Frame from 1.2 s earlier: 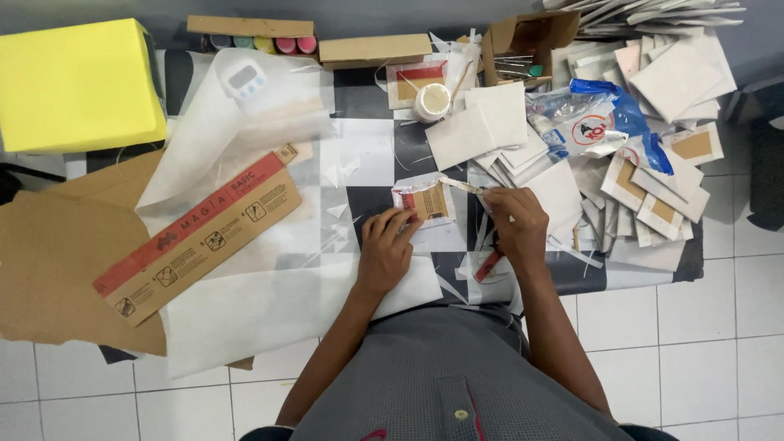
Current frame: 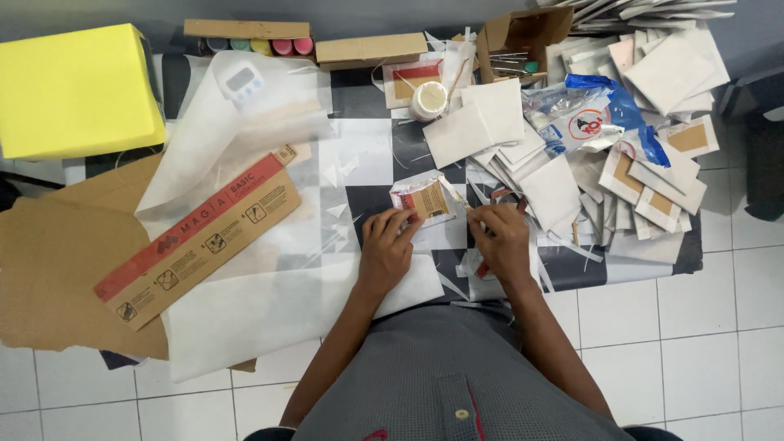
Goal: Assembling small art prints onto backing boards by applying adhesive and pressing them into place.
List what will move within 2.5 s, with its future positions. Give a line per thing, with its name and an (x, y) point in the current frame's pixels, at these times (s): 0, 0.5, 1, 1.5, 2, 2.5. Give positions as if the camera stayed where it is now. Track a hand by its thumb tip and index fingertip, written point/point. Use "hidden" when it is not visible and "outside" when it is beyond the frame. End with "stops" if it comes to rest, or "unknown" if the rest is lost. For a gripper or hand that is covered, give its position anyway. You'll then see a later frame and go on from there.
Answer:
thin wooden glue stick: (461, 200) (462, 207) (467, 176) (446, 91) (451, 84) (451, 84)
left hand: (403, 237)/(422, 222) (403, 237)/(422, 223) (403, 237)/(420, 224) (399, 235)/(413, 228) (391, 218)/(405, 206) (407, 183)/(407, 175)
right hand: (470, 214)/(470, 217) (467, 216)/(467, 218) (484, 189)/(484, 190) (449, 98)/(438, 100) (434, 204)/(427, 178) (434, 211)/(425, 176)

